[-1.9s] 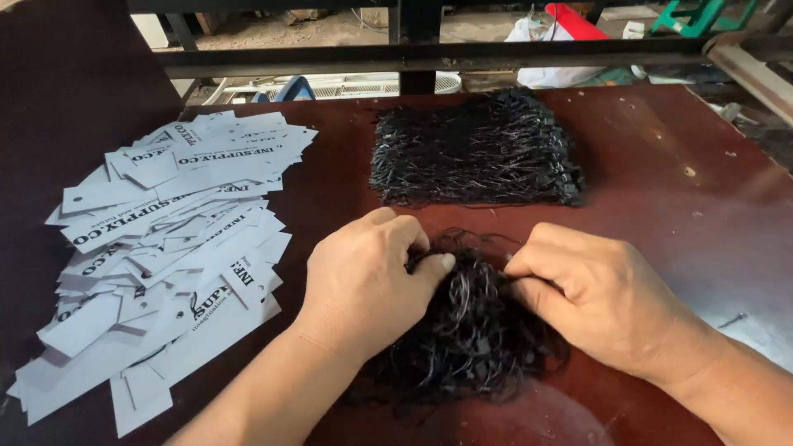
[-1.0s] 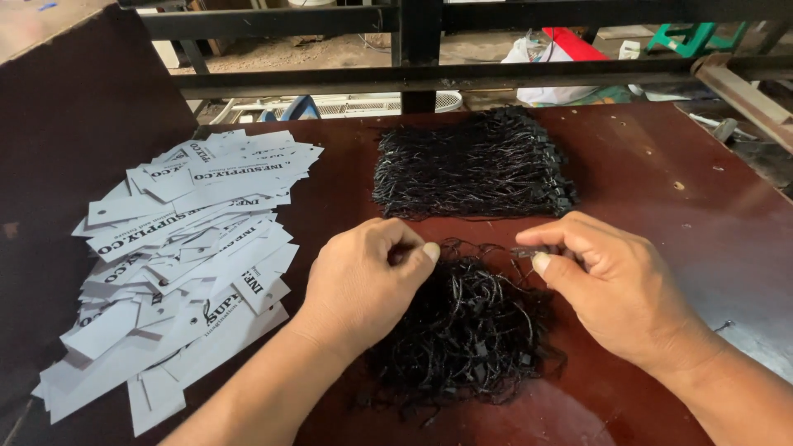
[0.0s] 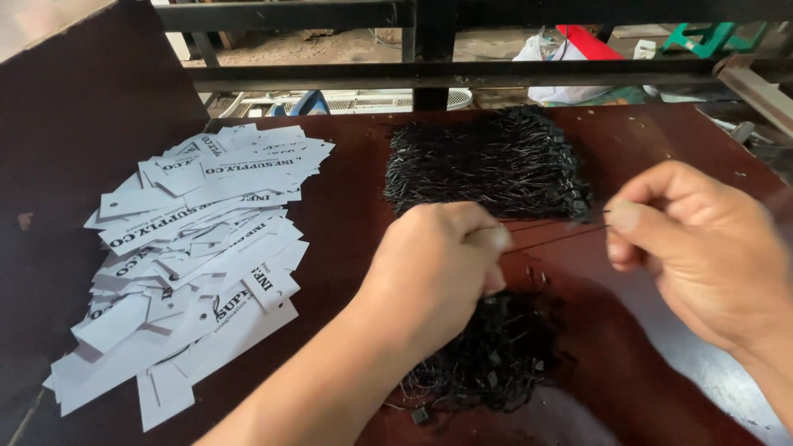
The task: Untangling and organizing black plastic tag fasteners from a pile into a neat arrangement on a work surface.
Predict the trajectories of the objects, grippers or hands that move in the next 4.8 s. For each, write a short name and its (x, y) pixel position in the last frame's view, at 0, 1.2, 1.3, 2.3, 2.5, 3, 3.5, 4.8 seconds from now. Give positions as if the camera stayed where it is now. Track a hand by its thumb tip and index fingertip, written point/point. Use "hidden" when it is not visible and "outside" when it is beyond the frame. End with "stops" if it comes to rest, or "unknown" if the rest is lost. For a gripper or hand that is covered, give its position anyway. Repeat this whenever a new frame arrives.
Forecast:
tangled pile of black tag fasteners: (486, 347) (486, 347) (486, 347) (486, 347) (486, 347) (486, 347) (480, 324) (467, 335)
black string tag fastener: (558, 232) (551, 246) (557, 244) (499, 184) (497, 175) hidden hidden hidden
left hand: (492, 239)/(502, 274) (454, 243)/(432, 279) (446, 243)/(430, 283) (395, 185)/(394, 205) (396, 179)/(401, 193) (426, 222)/(425, 232) (480, 280)/(447, 291) (397, 283)/(379, 289)
right hand: (613, 214)/(624, 212) (649, 217)/(652, 227) (660, 216)/(660, 220) (610, 172)/(603, 179) (592, 166)/(586, 165) (553, 245)/(542, 237) (517, 331)/(519, 315) (547, 292)/(546, 302)

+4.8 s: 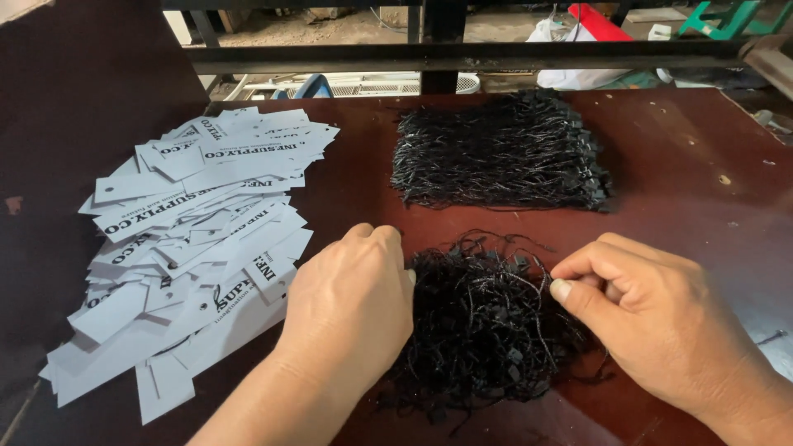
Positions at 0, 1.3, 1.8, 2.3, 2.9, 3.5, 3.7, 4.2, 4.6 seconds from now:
black string tag fastener: (541, 297) (561, 215) (553, 234) (555, 216) (505, 165) (502, 168) hidden hidden hidden
left hand: (404, 276)/(385, 282) (511, 234)/(506, 261) (503, 247)/(481, 163) (452, 243)/(447, 281) (402, 158)/(405, 170) (406, 167)/(400, 153) (404, 166)/(403, 154) (424, 250)/(438, 250) (403, 261)/(416, 267)
right hand: (563, 287)/(561, 298) (626, 191)/(619, 191) (621, 208)/(617, 201) (668, 180)/(666, 183) (605, 162)/(602, 163) (604, 163)/(600, 158) (622, 170)/(615, 157) (536, 291)/(531, 284) (539, 286)/(535, 289)

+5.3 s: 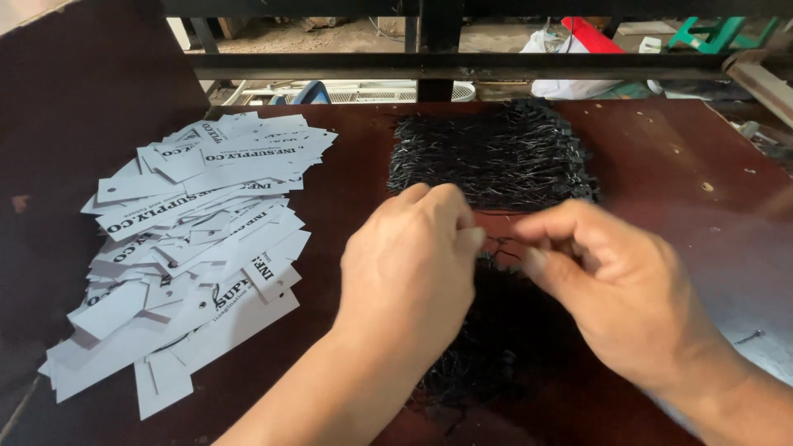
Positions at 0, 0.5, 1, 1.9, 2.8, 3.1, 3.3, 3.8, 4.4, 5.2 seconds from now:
black string tag fastener: (501, 243) (521, 230) (517, 217) (525, 209) (500, 177) hidden hidden hidden hidden hidden
black string tag fastener: hidden hidden hidden hidden hidden hidden hidden hidden (529, 304) (539, 281)
left hand: (470, 233)/(458, 247) (516, 217)/(509, 222) (430, 225)/(430, 257) (408, 202)/(402, 234) (398, 178)/(408, 188) (395, 169)/(398, 168) (405, 188)/(408, 203) (420, 237)/(424, 248) (420, 239)/(422, 260) (452, 213)/(435, 214)
right hand: (527, 261)/(517, 237) (517, 232)/(514, 233) (603, 218)/(604, 214) (641, 202)/(640, 207) (595, 170)/(593, 175) (601, 168)/(596, 166) (603, 190)/(593, 182) (527, 285)/(511, 267) (545, 310)/(543, 294) (575, 280)/(562, 270)

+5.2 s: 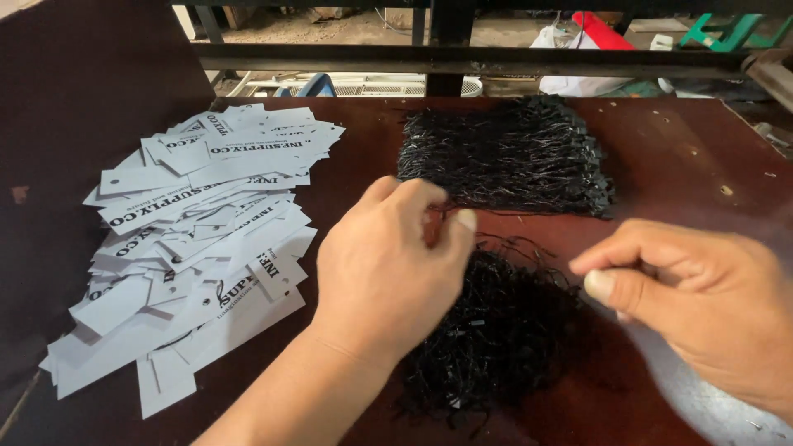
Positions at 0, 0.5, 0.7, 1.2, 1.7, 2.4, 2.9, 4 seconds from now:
tangled pile of black tag fasteners: (493, 332) (472, 347) (467, 349) (459, 330) (478, 338) (471, 323) stops
black string tag fastener: (551, 282) (582, 224) (587, 222) (614, 226) (593, 213) (539, 234) (571, 208) (598, 197)
left hand: (463, 212)/(445, 211) (532, 245)/(523, 271) (493, 265)/(512, 258) (588, 275)/(577, 298) (451, 256)/(485, 244) (418, 238)/(440, 211) (497, 210)/(494, 240) (535, 203)/(535, 225)
right hand: (588, 282)/(575, 272) (640, 197)/(629, 194) (722, 167)/(713, 170) (679, 178)/(673, 170) (749, 166)/(746, 153) (628, 239)/(615, 235) (657, 194)/(646, 195) (663, 185)/(671, 177)

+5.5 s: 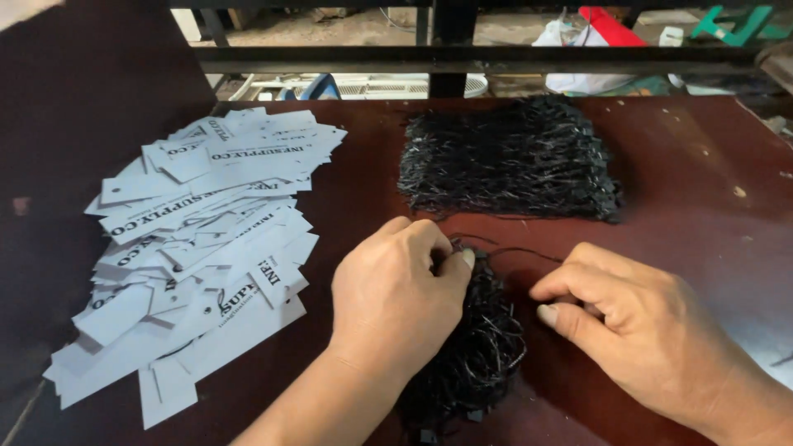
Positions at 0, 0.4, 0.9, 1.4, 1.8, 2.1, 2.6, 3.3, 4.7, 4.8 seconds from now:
tangled pile of black tag fasteners: (468, 337) (469, 344) (470, 341) (477, 334) (489, 329) (483, 326) (466, 321) stops
black string tag fastener: hidden hidden (527, 314) (536, 299) (562, 253) (577, 251) (604, 242) (542, 243) (520, 147) (521, 141)
left hand: (463, 254)/(443, 273) (447, 264)/(445, 275) (436, 265)/(440, 279) (433, 264)/(441, 279) (452, 244)/(449, 270) (561, 259)/(564, 179) (543, 233)/(537, 263) (431, 220)/(418, 257) (423, 141)/(410, 166) (422, 134)/(413, 159)
right hand: (546, 310)/(538, 305) (536, 329)/(501, 266) (536, 304)/(513, 292) (550, 285)/(544, 276) (635, 235)/(619, 228) (597, 260)/(589, 260) (674, 240)/(671, 232) (655, 248)/(642, 240) (625, 147)/(620, 149) (625, 144)/(619, 147)

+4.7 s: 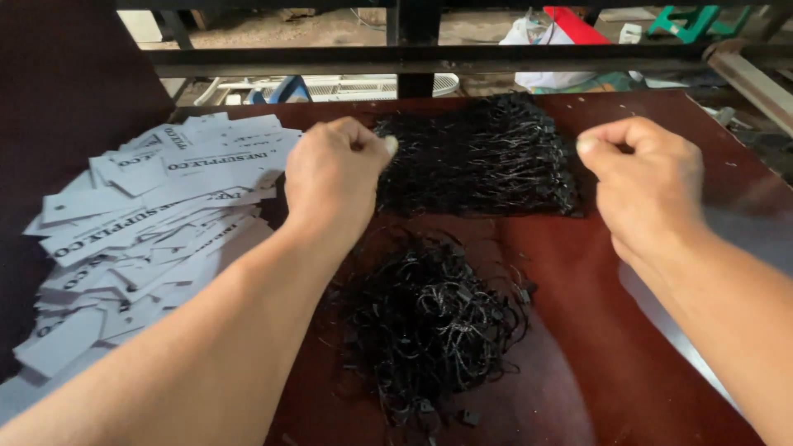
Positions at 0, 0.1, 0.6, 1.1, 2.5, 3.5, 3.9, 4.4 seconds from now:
tangled pile of black tag fasteners: (431, 325) (431, 325) (431, 325) (452, 334) (457, 323) (473, 344) (442, 324) (442, 324)
black string tag fastener: hidden hidden hidden hidden (522, 258) (526, 261) (550, 259) (573, 220)
left hand: (389, 142)/(376, 167) (388, 134)/(380, 161) (398, 208)/(403, 218) (415, 294)/(426, 270) (415, 279)/(425, 281) (458, 253)/(446, 239) (522, 279)/(532, 291) (477, 236)/(474, 258)
right hand: (587, 142)/(582, 144) (587, 139)/(581, 142) (568, 252)/(554, 233) (523, 298)/(504, 274) (567, 277)/(581, 280) (571, 257)/(561, 243) (581, 248)/(553, 240) (668, 215)/(663, 204)

